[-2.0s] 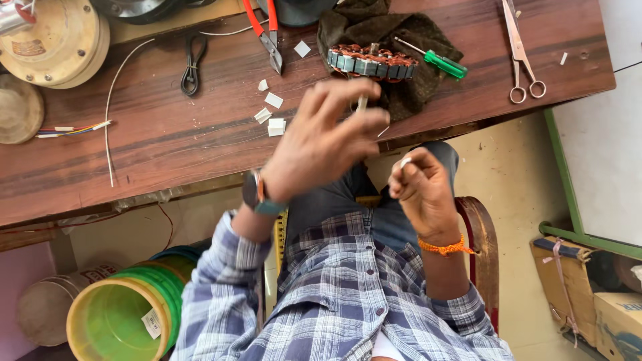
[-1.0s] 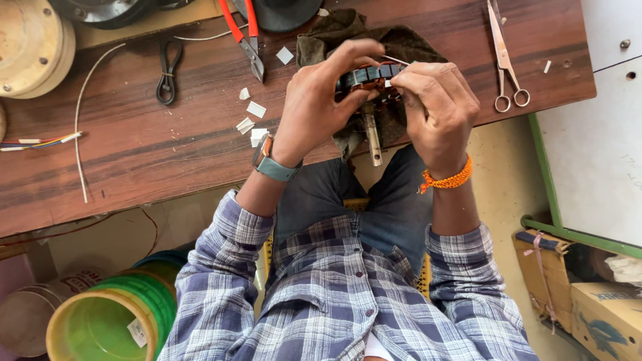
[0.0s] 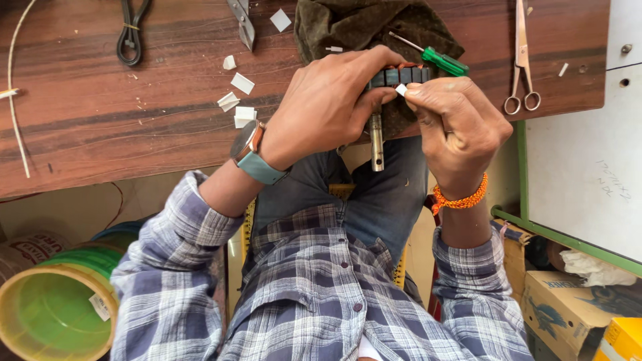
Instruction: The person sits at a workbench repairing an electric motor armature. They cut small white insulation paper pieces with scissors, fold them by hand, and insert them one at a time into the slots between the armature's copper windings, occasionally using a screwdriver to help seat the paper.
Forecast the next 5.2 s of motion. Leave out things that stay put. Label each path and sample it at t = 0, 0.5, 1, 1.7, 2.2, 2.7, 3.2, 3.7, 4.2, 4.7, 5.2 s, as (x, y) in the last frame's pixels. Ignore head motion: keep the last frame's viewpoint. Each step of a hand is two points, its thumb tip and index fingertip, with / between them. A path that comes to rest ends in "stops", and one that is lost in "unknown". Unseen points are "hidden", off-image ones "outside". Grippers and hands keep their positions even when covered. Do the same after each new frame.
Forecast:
motor armature with copper windings and shaft: (386, 78) (399, 73) (395, 69) (380, 104) (384, 98) (385, 93) (383, 101) (389, 91) (385, 93) (381, 74) (389, 57)
small folded white paper insert: (401, 89) (411, 82) (403, 77) (388, 123) (392, 119) (392, 107) (388, 125) (387, 103) hidden hidden hidden
left hand: (388, 94)/(396, 63) (401, 92)/(401, 55) (392, 88)/(401, 49) (384, 122)/(377, 76) (385, 119)/(374, 78) (384, 115)/(373, 78) (384, 129)/(374, 90) (386, 110)/(375, 69) (375, 126)/(373, 74) (362, 100)/(370, 58) (360, 86)/(372, 36)
right hand: (407, 92)/(414, 90) (427, 97)/(419, 84) (407, 82)/(405, 75) (384, 129)/(405, 85) (382, 122)/(404, 89) (386, 115)/(406, 82) (386, 138)/(406, 85) (386, 126)/(427, 56) (385, 104)/(419, 62) (393, 82)/(411, 53) (387, 110)/(428, 74)

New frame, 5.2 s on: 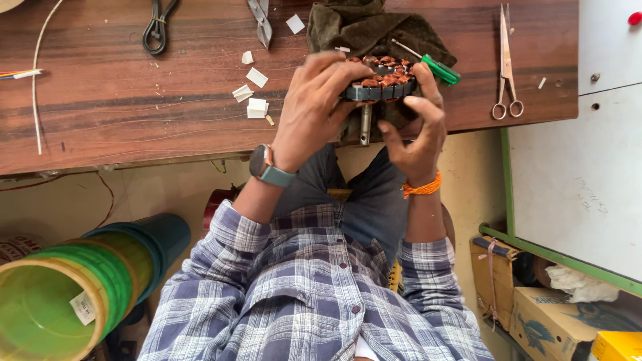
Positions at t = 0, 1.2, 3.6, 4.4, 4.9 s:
steel scissors: (506, 68) (506, 68) (506, 68) (506, 68) (504, 92)
white insulation paper piece: (257, 77) (257, 77) (261, 90) (266, 166) (268, 171)
creased white insulation paper piece: (243, 93) (243, 93) (180, 120) (192, 120) (192, 120)
left hand: (357, 103)/(367, 67) (369, 111)/(380, 63) (261, 109)/(252, 84) (258, 162)/(261, 160) (271, 169)/(271, 161)
right hand: (377, 121)/(407, 96) (394, 100)/(388, 106) (507, 130)/(501, 117) (516, 118)/(516, 112) (497, 133)/(521, 107)

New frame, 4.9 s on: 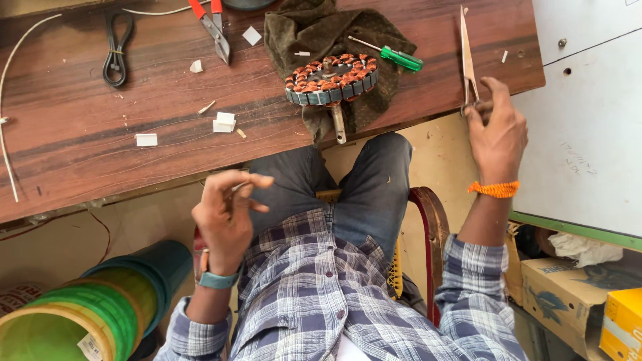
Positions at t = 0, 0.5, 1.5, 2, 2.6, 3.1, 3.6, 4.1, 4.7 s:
steel scissors: (468, 70) (401, 184) (355, 202) (426, 182) (365, 192) (372, 215) (382, 181) (333, 223) (337, 220)
white insulation paper piece: (241, 185) (359, 179) (344, 173) (339, 169) (320, 235) (333, 230) (329, 211) (319, 195) (322, 193)
left hand: (247, 181)/(245, 174) (352, 175)/(355, 170) (341, 165)/(341, 163) (335, 163)/(342, 160) (323, 238)/(322, 206) (337, 234)/(336, 228) (324, 212)/(326, 197) (315, 189)/(317, 186) (318, 185)/(320, 184)
right hand: (471, 111)/(489, 83) (368, 232)/(363, 213) (356, 270)/(336, 229) (380, 255)/(363, 220) (332, 235)/(330, 212) (336, 237)/(340, 222) (341, 229)/(337, 197) (339, 300)/(317, 250) (340, 296)/(319, 247)

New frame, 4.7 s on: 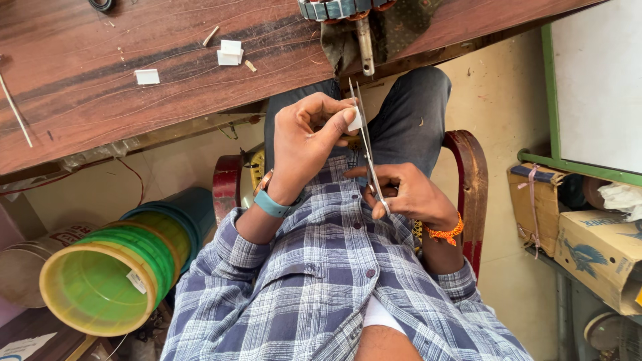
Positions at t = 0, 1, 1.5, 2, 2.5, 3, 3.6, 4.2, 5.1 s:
steel scissors: (367, 148) (389, 128) (363, 153) (377, 155) outside outside stops
white insulation paper piece: (354, 118) (347, 99) (351, 111) (349, 110) (346, 135) (359, 134) (378, 132) (372, 124) (394, 106)
left hand: (350, 111)/(351, 110) (335, 104)/(338, 104) (340, 110)/(344, 101) (341, 104)/(349, 98) (336, 130)/(345, 126) (353, 134)/(357, 133) (370, 132)/(373, 131) (361, 126)/(360, 117) (384, 116)/(388, 99)
right hand: (369, 219)/(348, 177) (372, 197)/(364, 171) (359, 221)/(347, 182) (389, 203)/(377, 187) (561, 61)/(556, 45) (425, 94)/(415, 69) (381, 136)/(385, 128) (376, 123)/(382, 114) (397, 104)/(404, 95)

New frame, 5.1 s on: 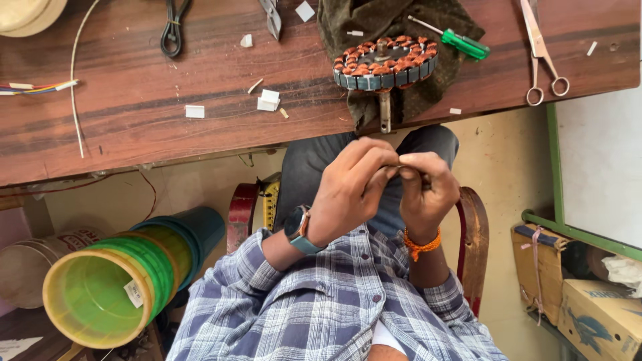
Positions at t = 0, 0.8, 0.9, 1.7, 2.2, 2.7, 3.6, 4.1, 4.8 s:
motor armature with copper windings and shaft: (385, 64) (385, 64) (385, 64) (385, 64) (385, 64) (385, 64) (410, 54) (396, 49) (410, 53)
white insulation paper piece: (399, 164) (372, 164) (371, 164) (381, 151) (382, 174) (408, 158) (469, 121) (401, 78) (444, 59)
left hand: (390, 171)/(395, 161) (366, 168)/(366, 166) (363, 168)/(363, 165) (370, 162)/(372, 153) (375, 194)/(378, 174) (381, 197)/(378, 194) (407, 72)/outside (402, 65)/(407, 15) (412, 61)/(429, 22)
right hand: (402, 162)/(408, 156) (373, 173)/(381, 166) (371, 173)/(379, 166) (384, 153)/(386, 141) (392, 164)/(390, 163) (393, 187)/(384, 188) (468, 121)/(482, 116) (401, 75)/(413, 72) (439, 58)/(452, 52)

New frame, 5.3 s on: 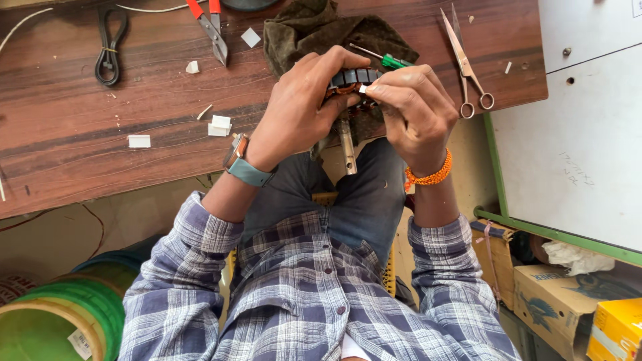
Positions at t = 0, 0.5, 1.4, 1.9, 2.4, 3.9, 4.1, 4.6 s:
motor armature with copper windings and shaft: (349, 85) (348, 84) (338, 93) (337, 92) (343, 93) (374, 86) (376, 85) (366, 95)
white insulation paper piece: (363, 89) (372, 82) (355, 97) (354, 100) (357, 102) (384, 93) (385, 91) (376, 102)
left hand: (355, 97)/(361, 63) (357, 97)/(352, 49) (332, 113)/(344, 105) (343, 99)/(346, 66) (350, 106)/(357, 78) (373, 100)/(375, 78) (373, 101)/(371, 80) (367, 115)/(372, 76)
right hand: (372, 88)/(373, 85) (377, 83)/(384, 75) (362, 100)/(370, 93) (362, 105)/(367, 99) (369, 108)/(370, 98) (399, 99)/(393, 90) (398, 98)/(391, 90) (370, 108)/(391, 75)

